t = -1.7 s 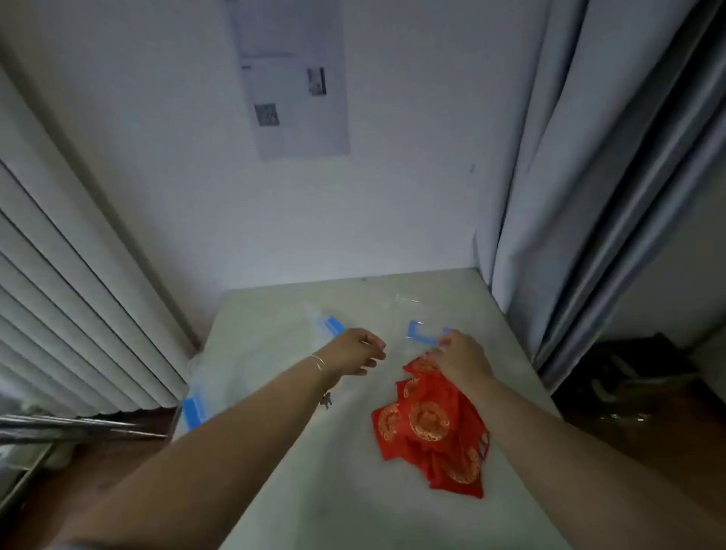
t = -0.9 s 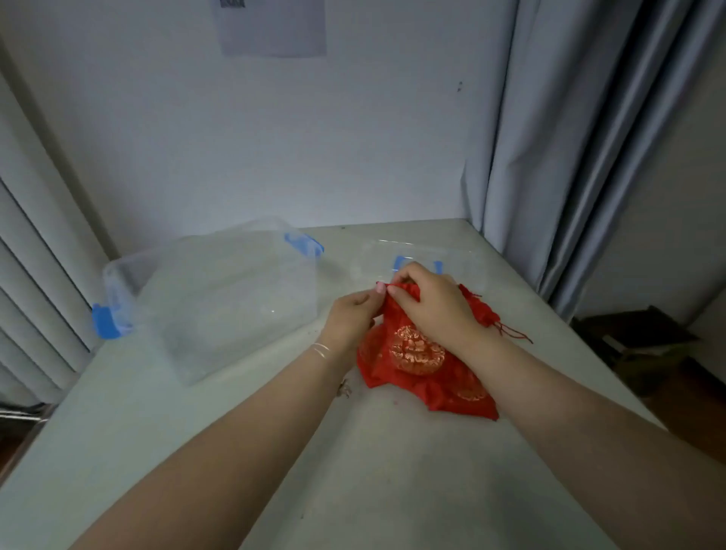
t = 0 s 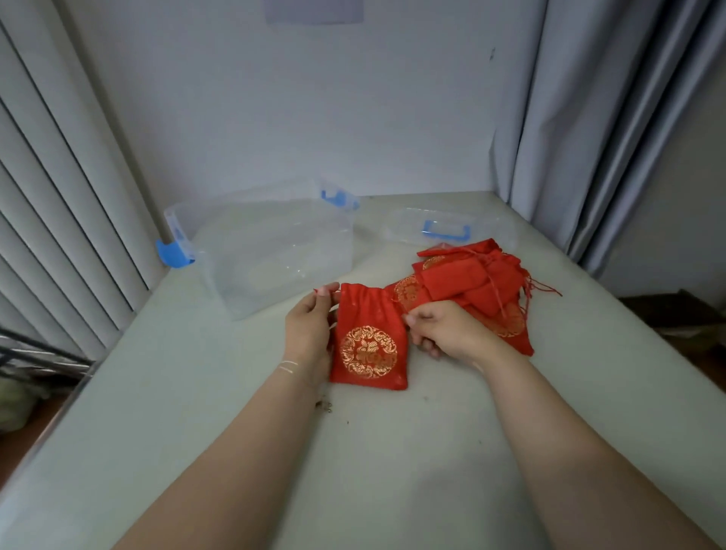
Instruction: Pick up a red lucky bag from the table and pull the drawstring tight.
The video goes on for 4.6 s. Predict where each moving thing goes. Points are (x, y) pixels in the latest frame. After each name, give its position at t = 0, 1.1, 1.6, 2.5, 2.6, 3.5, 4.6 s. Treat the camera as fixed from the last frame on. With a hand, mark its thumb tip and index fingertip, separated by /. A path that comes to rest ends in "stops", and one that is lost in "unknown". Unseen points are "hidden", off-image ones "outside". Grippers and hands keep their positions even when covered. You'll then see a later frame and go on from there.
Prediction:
red drawstring bag with gold emblem: (370, 339) (382, 343) (378, 366) (382, 386) (383, 385) (376, 385) (389, 370)
left hand: (326, 287)/(345, 287) (346, 273)/(365, 286) (398, 314)/(396, 284) (406, 338)/(404, 325) (398, 333)/(399, 326) (405, 319)/(411, 317) (382, 319)/(392, 312)
right hand: (406, 315)/(410, 333) (383, 302)/(383, 300) (394, 285)/(387, 289) (423, 284)/(418, 287) (426, 287)/(424, 288) (425, 290)/(425, 294) (395, 316)/(392, 309)

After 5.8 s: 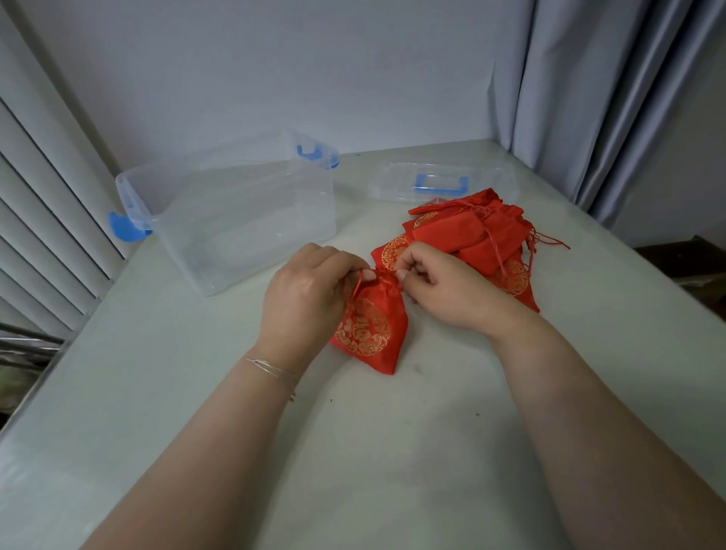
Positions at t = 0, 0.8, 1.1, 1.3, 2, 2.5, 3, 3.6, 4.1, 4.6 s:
red drawstring bag with gold emblem: (371, 321) (370, 326) (377, 335) (375, 329) (367, 318) (367, 315) (380, 334) (383, 343) stops
left hand: (361, 262)/(361, 271) (363, 263)/(365, 285) (375, 302)/(376, 294) (373, 289)/(375, 292) (355, 277)/(356, 270) (357, 278)/(356, 273) (375, 286)/(375, 283) (368, 295)/(375, 288) (371, 277)/(381, 274) (379, 281)/(383, 276)
right hand: (395, 271)/(395, 278) (378, 273)/(380, 279) (363, 281)/(371, 284) (370, 264)/(364, 267) (370, 278)/(374, 281) (396, 250)/(391, 264) (380, 274)/(382, 290) (380, 274)/(391, 294) (380, 268)/(381, 275) (387, 286)/(380, 285)

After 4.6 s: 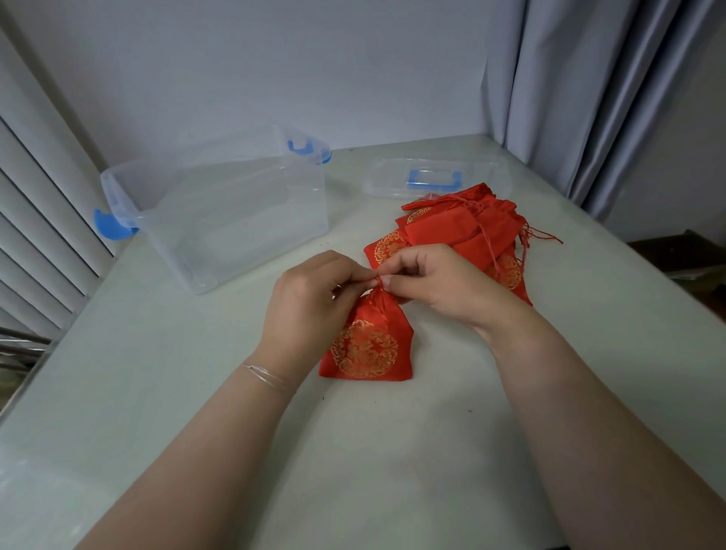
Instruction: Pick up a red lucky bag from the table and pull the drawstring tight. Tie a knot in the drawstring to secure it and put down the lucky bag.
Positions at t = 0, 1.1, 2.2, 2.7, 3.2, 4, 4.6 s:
red drawstring bag with gold emblem: (370, 341) (307, 314) (312, 320) stops
small plain red drawstring bag: (441, 228) (440, 232) (355, 302) (356, 295) (369, 288) (361, 326) hidden
left hand: (370, 278)/(374, 273) (300, 286)/(298, 274) (330, 250)/(340, 257) (288, 248)/(296, 248) (290, 250)/(294, 252) (372, 274)/(366, 274) (370, 266)/(371, 269)
right hand: (379, 282)/(371, 282) (465, 229)/(484, 224) (365, 277)/(366, 273) (399, 251)/(415, 282) (418, 201)/(427, 218) (390, 231)/(385, 242) (415, 218)/(419, 230)

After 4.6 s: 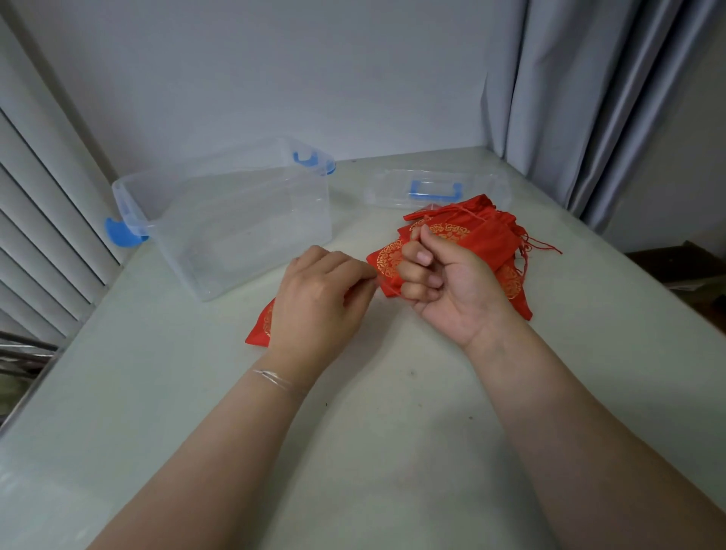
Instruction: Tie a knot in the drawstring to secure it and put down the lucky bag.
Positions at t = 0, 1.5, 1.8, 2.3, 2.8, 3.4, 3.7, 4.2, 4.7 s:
small plain red drawstring bag: hidden (374, 324) (359, 315) (359, 312) (349, 327) (353, 335) (358, 324) (361, 312) (377, 325)
left hand: (374, 274)/(374, 277) (358, 280)/(374, 271) (339, 265)/(354, 261) (361, 269)/(374, 268) (343, 263)/(332, 273) (370, 313)/(368, 304) (364, 289)/(367, 288) (350, 284)/(352, 277) (356, 296)/(356, 288)
right hand: (417, 228)/(421, 240) (369, 288)/(371, 282) (381, 275)/(384, 281) (377, 273)/(368, 277) (364, 280)/(371, 291) (351, 282)/(359, 286) (364, 276)/(351, 278) (359, 276)/(365, 296) (361, 286)/(360, 299)

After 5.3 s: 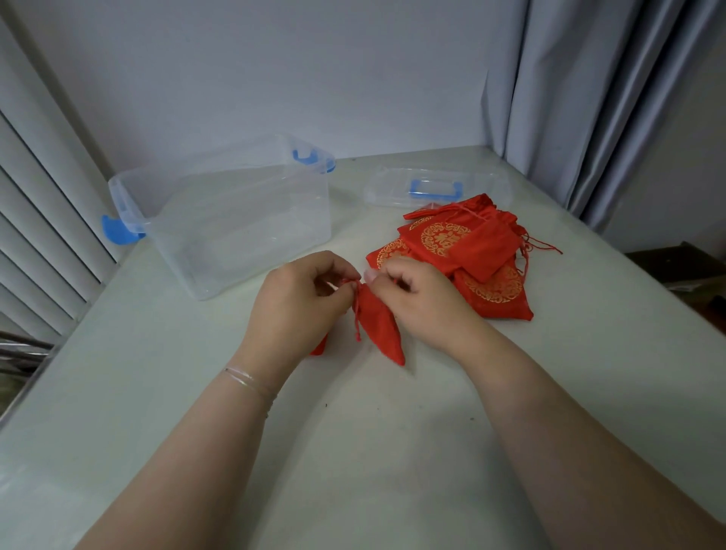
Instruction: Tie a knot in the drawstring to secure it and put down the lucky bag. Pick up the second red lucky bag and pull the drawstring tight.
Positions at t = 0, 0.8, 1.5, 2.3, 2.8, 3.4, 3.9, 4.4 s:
small plain red drawstring bag: (379, 322) (366, 333) (362, 318) (305, 302) hidden hidden (301, 302) hidden
small plain red drawstring bag: (485, 248) (485, 248) (485, 248) (488, 244) (482, 213) (378, 302) (362, 289) (342, 325)
left hand: (349, 288)/(361, 284) (352, 287)/(368, 276) (350, 270)/(357, 279) (298, 284)/(294, 271) (361, 268)/(365, 265) (361, 269)/(374, 281) (298, 234)/(271, 272) (323, 224)/(350, 270)
right hand: (363, 270)/(385, 299) (369, 288)/(368, 291) (383, 274)/(389, 272) (482, 248)/(519, 246) (482, 207)/(485, 193) (365, 279)/(371, 281) (387, 249)/(416, 284) (345, 297)/(348, 273)

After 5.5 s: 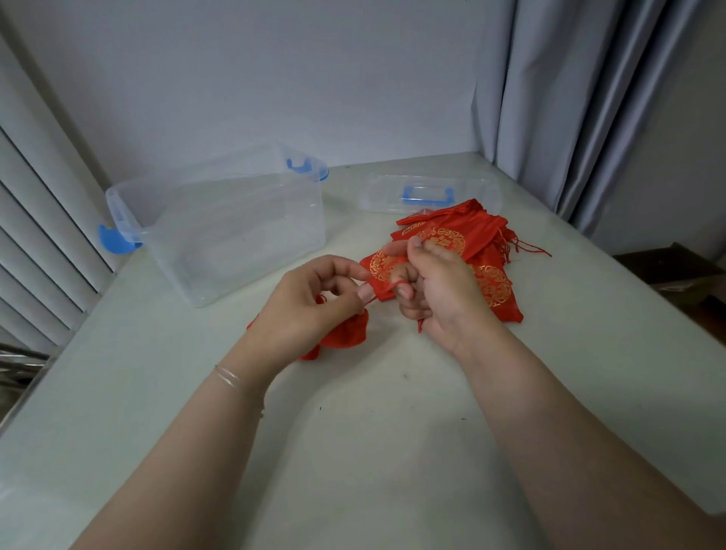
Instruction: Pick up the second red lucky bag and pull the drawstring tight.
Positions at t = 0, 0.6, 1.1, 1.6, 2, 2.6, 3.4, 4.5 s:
small plain red drawstring bag: (345, 328) (325, 303) (359, 324) (366, 319) (365, 315) (362, 329) (343, 323) (336, 320)
left hand: (373, 291)/(370, 280) (328, 268)/(334, 265) (350, 284)/(343, 276) (337, 291)/(340, 277) (339, 278)/(350, 273) (351, 282)/(362, 278) (353, 268)/(354, 274) (325, 260)/(314, 260)
right hand: (410, 238)/(387, 253) (387, 246)/(381, 276) (360, 290)/(349, 289) (360, 286)/(355, 292) (359, 271)/(382, 302) (368, 286)/(362, 288) (364, 282)/(360, 283) (358, 292)/(354, 294)

